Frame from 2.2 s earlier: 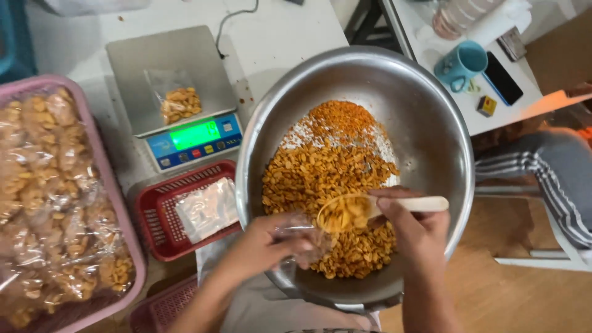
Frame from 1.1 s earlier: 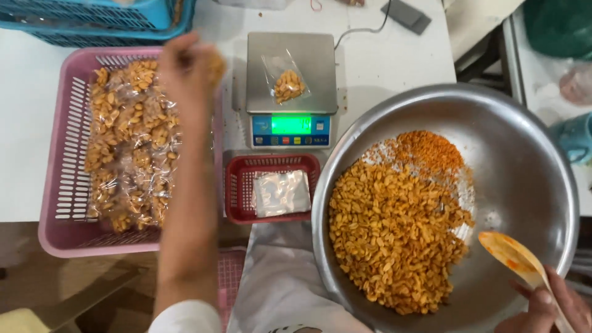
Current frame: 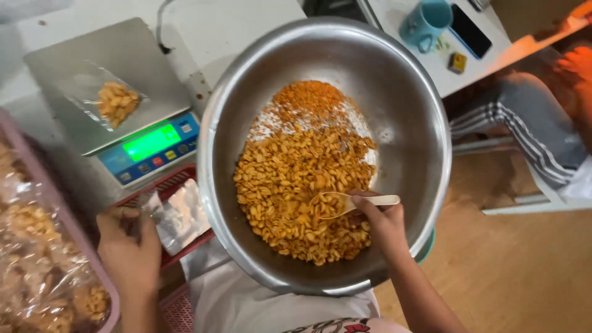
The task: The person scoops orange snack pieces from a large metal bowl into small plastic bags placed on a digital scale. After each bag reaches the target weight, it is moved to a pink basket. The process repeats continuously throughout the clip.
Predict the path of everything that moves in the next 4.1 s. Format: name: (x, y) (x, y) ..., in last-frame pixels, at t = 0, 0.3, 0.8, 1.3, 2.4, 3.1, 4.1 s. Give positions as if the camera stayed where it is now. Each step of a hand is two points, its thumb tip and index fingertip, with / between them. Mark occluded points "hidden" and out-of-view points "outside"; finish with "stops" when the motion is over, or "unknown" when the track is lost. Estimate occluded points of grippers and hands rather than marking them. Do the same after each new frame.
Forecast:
cream plastic spoon: (352, 203) (336, 193) (315, 219) (416, 182) (369, 211) (343, 192) (358, 186)
small clear snack bag: (111, 99) (111, 99) (111, 99) (81, 107) hidden hidden hidden
small clear snack bag: (154, 209) (227, 234) (266, 229) (99, 93) (105, 102) (105, 102) (74, 83)
small clear snack bag: hidden hidden hidden hidden hidden (262, 239) (109, 92)
left hand: (141, 219)/(130, 214) (218, 236)/(231, 233) (282, 226)/(287, 187) (86, 82)/(88, 77) (167, 207)/(163, 201) (260, 243)/(266, 234) (51, 66)/(48, 79)
right hand: (355, 197)/(351, 194) (342, 188)/(337, 184) (336, 225)/(330, 214) (429, 194)/(428, 177) (370, 216)/(366, 211) (349, 186)/(343, 180) (361, 189)/(359, 179)

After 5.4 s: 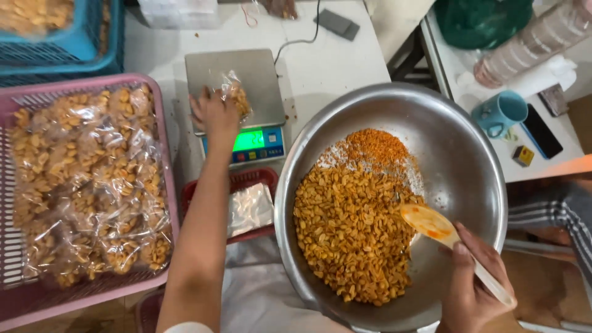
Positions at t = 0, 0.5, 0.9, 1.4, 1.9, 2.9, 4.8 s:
cream plastic spoon: (451, 240) (459, 246) (464, 253) (467, 248) (462, 241) (403, 244) hidden
small clear snack bag: (235, 96) (236, 101) (236, 101) (236, 101) (149, 96) hidden hidden
small clear snack bag: (211, 104) (271, 156) (348, 253) (315, 180) (240, 103) (240, 103) (62, 191)
small clear snack bag: hidden hidden hidden hidden hidden (221, 180) (240, 101)
left hand: (227, 93)/(221, 89) (265, 141)/(275, 131) (355, 239)/(365, 225) (300, 163)/(301, 167) (124, 88)/(104, 78) (219, 198)/(214, 191) (80, 165)/(60, 166)
right hand: (460, 241)/(464, 229) (469, 248)/(472, 237) (474, 254)/(477, 244) (476, 253)/(478, 240) (472, 249)/(470, 230) (401, 238)/(395, 234) unknown

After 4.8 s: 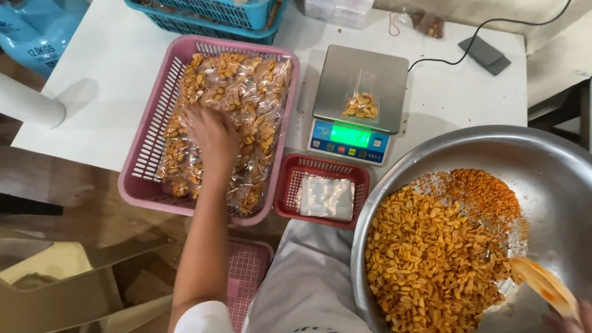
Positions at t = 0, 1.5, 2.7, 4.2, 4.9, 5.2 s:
cream plastic spoon: hidden (486, 277) hidden (469, 269) outside outside
small clear snack bag: (361, 99) (361, 99) (353, 100) (425, 287) (355, 103) (358, 101)
small clear snack bag: hidden (399, 269) hidden (370, 105) (342, 95) (370, 66)
left hand: (226, 110)/(214, 105) (409, 273)/(419, 253) (344, 97)/(341, 99) (431, 267)/(439, 272) (339, 96)/(332, 89) (344, 53)/(331, 40)

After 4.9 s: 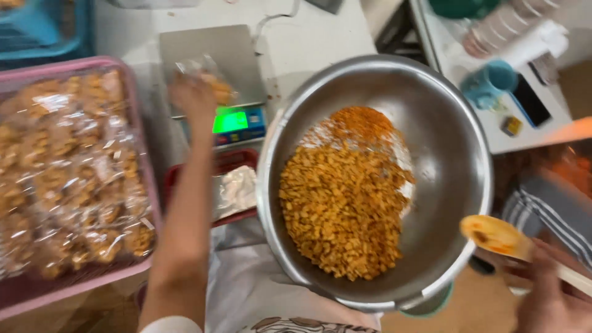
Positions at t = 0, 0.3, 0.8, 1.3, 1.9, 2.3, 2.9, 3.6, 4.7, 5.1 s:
cream plastic spoon: (520, 249) (518, 272) (372, 205) (422, 210) (417, 220) (400, 201) (357, 198) (408, 207) (450, 205) (443, 192)
small clear snack bag: (213, 87) (215, 84) (215, 84) (215, 84) (202, 68) (326, 223) (348, 251) (184, 48) (208, 88) (208, 88)
small clear snack bag: (190, 85) (180, 45) (268, 204) (307, 180) (241, 116) (212, 88) (212, 88) (212, 88) (185, 66) outside
left hand: (197, 85)/(187, 80) (161, 38)/(131, 28) (283, 219)/(281, 205) (296, 163)/(299, 183) (181, 55)/(188, 57) (332, 210)/(339, 198) (345, 220)/(360, 228) (173, 48)/(134, 42) (177, 56)/(171, 59) (3, 152)/outside
right hand: (537, 253)/(534, 246) (519, 267)/(522, 261) (375, 200)/(371, 194) (431, 215)/(430, 200) (427, 223)/(425, 209) (407, 203)/(408, 193) (364, 195)/(359, 191) (416, 205)/(415, 203) (462, 207)/(452, 191) (458, 201)/(449, 183)

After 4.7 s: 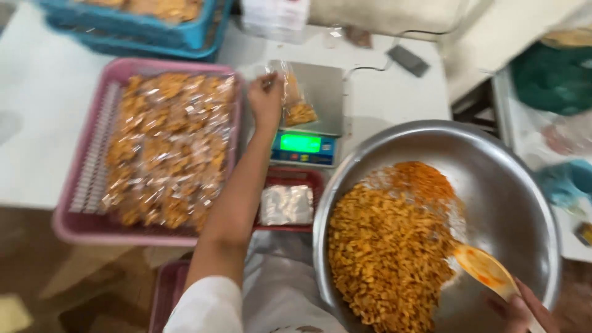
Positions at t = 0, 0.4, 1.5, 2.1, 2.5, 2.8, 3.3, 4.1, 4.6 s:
cream plastic spoon: (501, 285) (492, 270) (425, 270) (403, 261) (502, 280) (503, 288) (484, 271) (417, 279) (454, 258)
small clear snack bag: (300, 111) (300, 111) (300, 111) (300, 111) (300, 111) (258, 70) (160, 127) hidden hidden
small clear snack bag: (287, 85) (126, 113) hidden hidden hidden hidden hidden hidden hidden
small clear snack bag: hidden hidden (310, 193) (364, 246) (341, 135) (297, 107) stops
small clear snack bag: hidden hidden hidden hidden hidden hidden hidden (271, 180) (364, 263)
left hand: (281, 76)/(275, 76) (143, 112)/(140, 111) (295, 203)/(305, 192) (376, 258)/(391, 231) (331, 134)/(333, 137) (255, 61)/(243, 56) (176, 133)/(159, 121) (271, 192)/(264, 177) (367, 264)/(372, 261)
right hand: (515, 291)/(505, 271) (508, 285)/(500, 264) (432, 268)/(427, 264) (412, 282)/(410, 262) (509, 296)/(517, 285) (499, 311)/(514, 280) (479, 275)/(494, 267) (419, 274)/(418, 269) (457, 256)/(453, 247)

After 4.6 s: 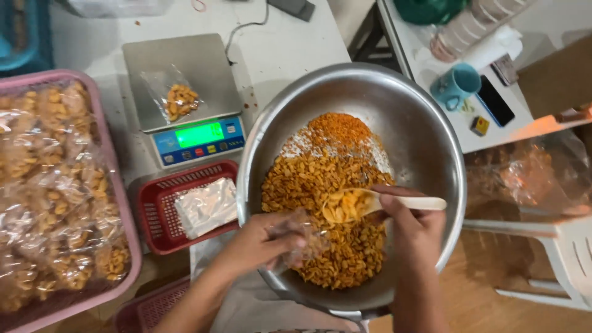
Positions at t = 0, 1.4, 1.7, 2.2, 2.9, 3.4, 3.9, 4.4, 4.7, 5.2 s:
cream plastic spoon: (377, 203) (353, 209) (363, 211) (361, 211) (380, 213) (416, 214) (430, 206) (430, 206) (379, 251) (360, 220)
small clear snack bag: (178, 97) (245, 185) (304, 227) (188, 87) (185, 86) (185, 86) (28, 122) hidden hidden hidden
small clear snack bag: (302, 240) (178, 93) (178, 93) (158, 97) (292, 231) (219, 108) (182, 93) stops
left hand: (303, 241)/(308, 235) (245, 183)/(255, 163) (306, 251)/(317, 207) (167, 71)/(155, 68) (296, 237)/(308, 211) (207, 101)/(217, 104) (31, 116)/(1, 114) (192, 191)/(176, 176) (211, 190)/(200, 183) (225, 195)/(229, 190)
right hand: (379, 200)/(374, 192) (358, 206)/(355, 200) (372, 212)/(375, 200) (370, 211)/(370, 206) (383, 212)/(382, 200) (423, 216)/(423, 204) (445, 209)/(434, 195) (435, 214)/(438, 200) (373, 246)/(374, 248) (367, 214)/(360, 210)

